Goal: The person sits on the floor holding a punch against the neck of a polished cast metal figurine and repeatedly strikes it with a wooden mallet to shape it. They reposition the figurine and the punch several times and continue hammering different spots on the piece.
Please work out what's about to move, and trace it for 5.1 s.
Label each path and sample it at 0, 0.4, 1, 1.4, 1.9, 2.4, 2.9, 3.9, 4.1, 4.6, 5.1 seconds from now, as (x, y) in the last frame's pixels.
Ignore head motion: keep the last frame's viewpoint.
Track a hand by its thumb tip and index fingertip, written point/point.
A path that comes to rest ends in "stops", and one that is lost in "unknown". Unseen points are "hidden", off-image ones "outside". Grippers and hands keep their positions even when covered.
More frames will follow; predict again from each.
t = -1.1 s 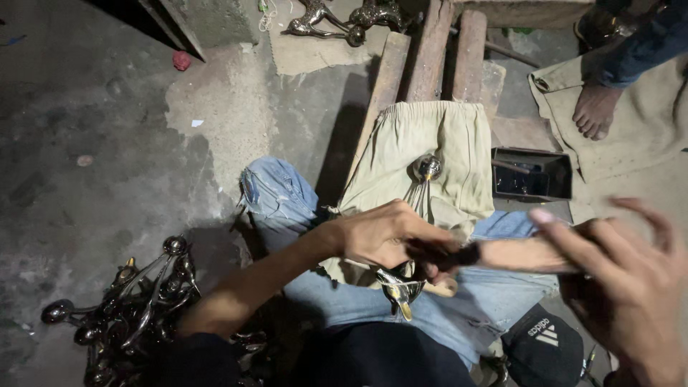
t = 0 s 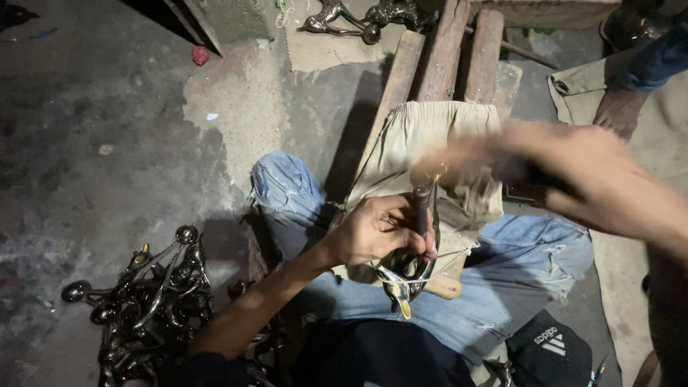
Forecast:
wooden mallet stick: (489, 159) (492, 102) (459, 164) (493, 155) (571, 203) (530, 220) (538, 235) (529, 260) (506, 248) (552, 231) (498, 210)
metal punch with red band: (420, 218) (415, 217) (408, 212) (410, 217) (454, 231) (462, 240) (467, 244) (454, 255) (452, 253) (435, 225) (442, 233)
polished metal figurine: (411, 258) (411, 258) (416, 256) (417, 252) (410, 262) (408, 264) (408, 266) (405, 267) (403, 265) (404, 262) (398, 265)
left hand: (423, 240)/(426, 231) (422, 242)/(424, 230) (415, 242)/(415, 225) (416, 244)/(422, 231) (439, 243)/(457, 234) (440, 243)/(472, 232) (438, 248)/(468, 243) (412, 247)/(461, 253) (431, 254)/(450, 257) (430, 248)/(440, 233) (431, 242)/(438, 230)
right hand: (521, 175)/(478, 120) (503, 165)/(473, 94) (526, 163)/(453, 127) (508, 195)/(480, 127) (552, 233)/(566, 179) (529, 228)/(538, 193) (550, 269)/(556, 207) (562, 288)/(556, 213) (542, 290)/(533, 224) (514, 222)/(528, 222) (511, 218)/(517, 186)

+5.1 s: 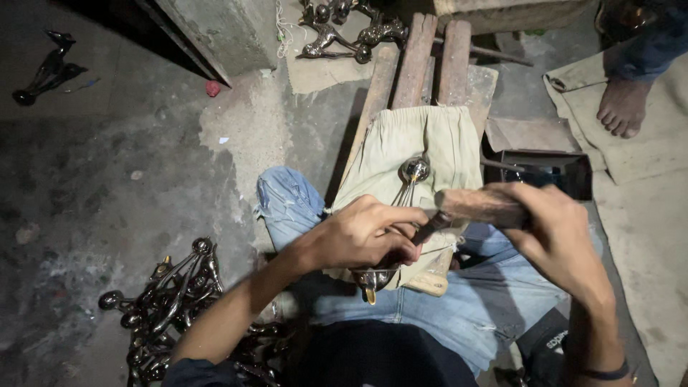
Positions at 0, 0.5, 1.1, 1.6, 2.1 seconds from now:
wooden mallet stick: (486, 207) (587, 180) (579, 246) (518, 174) (465, 169)
metal punch with red band: (426, 231) (426, 234) (411, 187) (407, 188) (404, 188)
polished metal figurine: (383, 263) (387, 267) (390, 246) stops
left hand: (415, 240)/(423, 229) (411, 255)/(417, 242) (420, 205)/(421, 190) (413, 204)/(409, 182) (405, 205)/(407, 178)
right hand: (500, 214)/(502, 182) (526, 224)/(520, 180) (526, 241)/(537, 248) (487, 201)/(495, 190) (463, 187)/(473, 146)

